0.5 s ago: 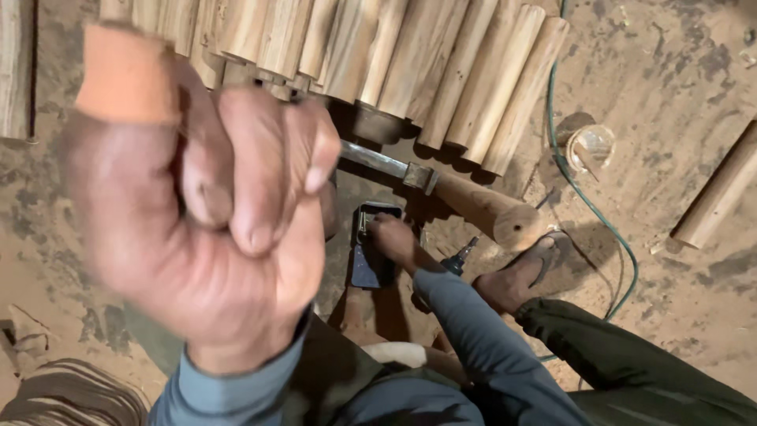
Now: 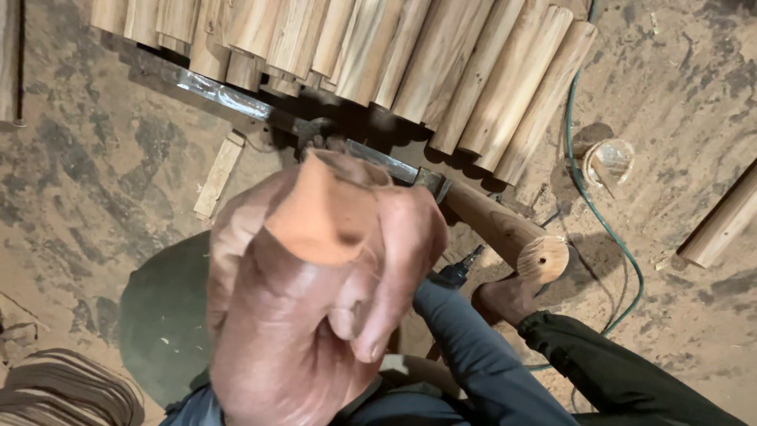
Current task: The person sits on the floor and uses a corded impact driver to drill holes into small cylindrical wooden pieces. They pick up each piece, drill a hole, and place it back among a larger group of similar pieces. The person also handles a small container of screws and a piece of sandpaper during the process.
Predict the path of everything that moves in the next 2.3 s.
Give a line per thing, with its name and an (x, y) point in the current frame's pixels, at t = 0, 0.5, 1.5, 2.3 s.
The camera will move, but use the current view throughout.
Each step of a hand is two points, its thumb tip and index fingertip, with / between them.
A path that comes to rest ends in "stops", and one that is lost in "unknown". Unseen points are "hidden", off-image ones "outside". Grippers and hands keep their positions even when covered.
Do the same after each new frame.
black corded impact driver: (451, 276) (462, 284) (484, 300) outside
left hand: (325, 226)/(356, 264) (396, 204)/(446, 219) (468, 144)/(468, 217) (488, 354)/(494, 288)
right hand: (372, 245)/(370, 235) (382, 255)/(380, 243) (456, 260)/(458, 257) (513, 279)/(496, 292)

